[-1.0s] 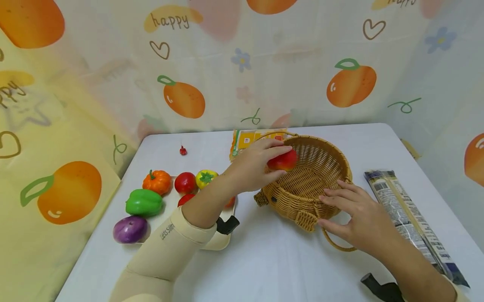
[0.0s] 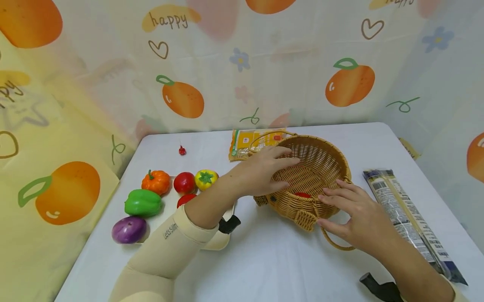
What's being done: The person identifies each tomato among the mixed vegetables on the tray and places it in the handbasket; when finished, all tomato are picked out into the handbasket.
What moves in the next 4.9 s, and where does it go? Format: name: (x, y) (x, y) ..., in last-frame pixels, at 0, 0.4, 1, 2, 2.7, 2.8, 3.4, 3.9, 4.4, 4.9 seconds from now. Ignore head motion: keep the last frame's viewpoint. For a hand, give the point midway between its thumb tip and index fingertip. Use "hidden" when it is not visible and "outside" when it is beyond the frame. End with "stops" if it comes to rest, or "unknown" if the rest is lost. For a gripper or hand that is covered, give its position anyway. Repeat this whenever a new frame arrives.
red and yellow tomato: (224, 197) (224, 197) (224, 197) (225, 196) (226, 194) (227, 191) (241, 174) (263, 164) (288, 170) (291, 180)
left hand: (289, 174) (261, 169) (237, 186) (228, 200) (228, 196) (230, 194) (244, 176) (265, 166) (291, 172) (296, 175)

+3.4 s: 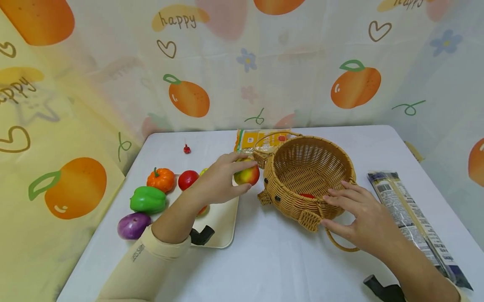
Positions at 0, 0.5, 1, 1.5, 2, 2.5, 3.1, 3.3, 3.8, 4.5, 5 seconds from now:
red and yellow tomato: (247, 173) (269, 163) (295, 169) (299, 179) (301, 174) stops
red and yellow tomato: (202, 209) (202, 209) (202, 209) (202, 209) (202, 209) (202, 209) (202, 209) (202, 209) (195, 205) (196, 204) (211, 193)
left hand: (249, 175) (270, 165) (296, 172) (300, 176) (294, 175) (256, 174) (214, 189) (210, 197) (201, 206) (198, 205) (213, 195)

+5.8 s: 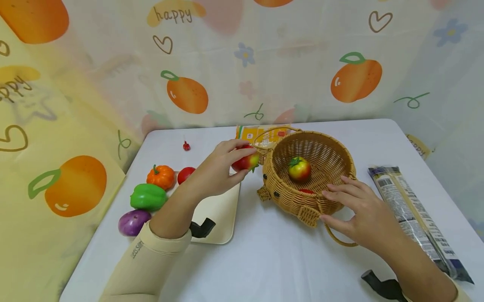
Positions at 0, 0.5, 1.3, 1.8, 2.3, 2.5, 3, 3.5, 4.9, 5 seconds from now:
red and yellow tomato: (246, 158) (278, 152) (288, 174) (293, 170) stops
red and yellow tomato: (209, 174) (209, 174) (209, 174) (209, 174) (209, 174) (209, 174) (209, 174) (215, 176) (269, 150) (276, 151)
left hand: (248, 162) (278, 157) (298, 171) (277, 167) (244, 169) (234, 171) (220, 173) (218, 178) (270, 155) (277, 157)

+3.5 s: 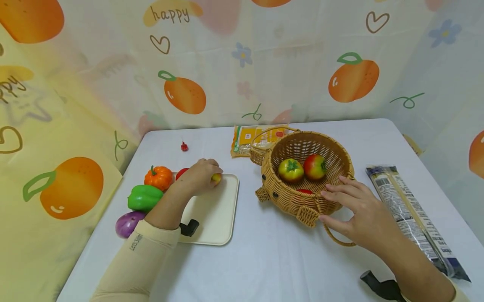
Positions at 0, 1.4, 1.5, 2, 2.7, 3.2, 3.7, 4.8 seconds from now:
red and yellow tomato: (214, 177) (268, 150) (275, 151) (296, 167) (283, 181) stops
left hand: (217, 179) (269, 156) (276, 157) (297, 171) (291, 167) (252, 162) (211, 169) (192, 180)

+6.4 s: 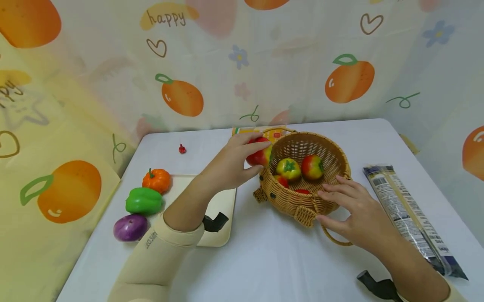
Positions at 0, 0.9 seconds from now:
red and yellow tomato: (259, 152) (303, 173)
left hand: (261, 156) (300, 171)

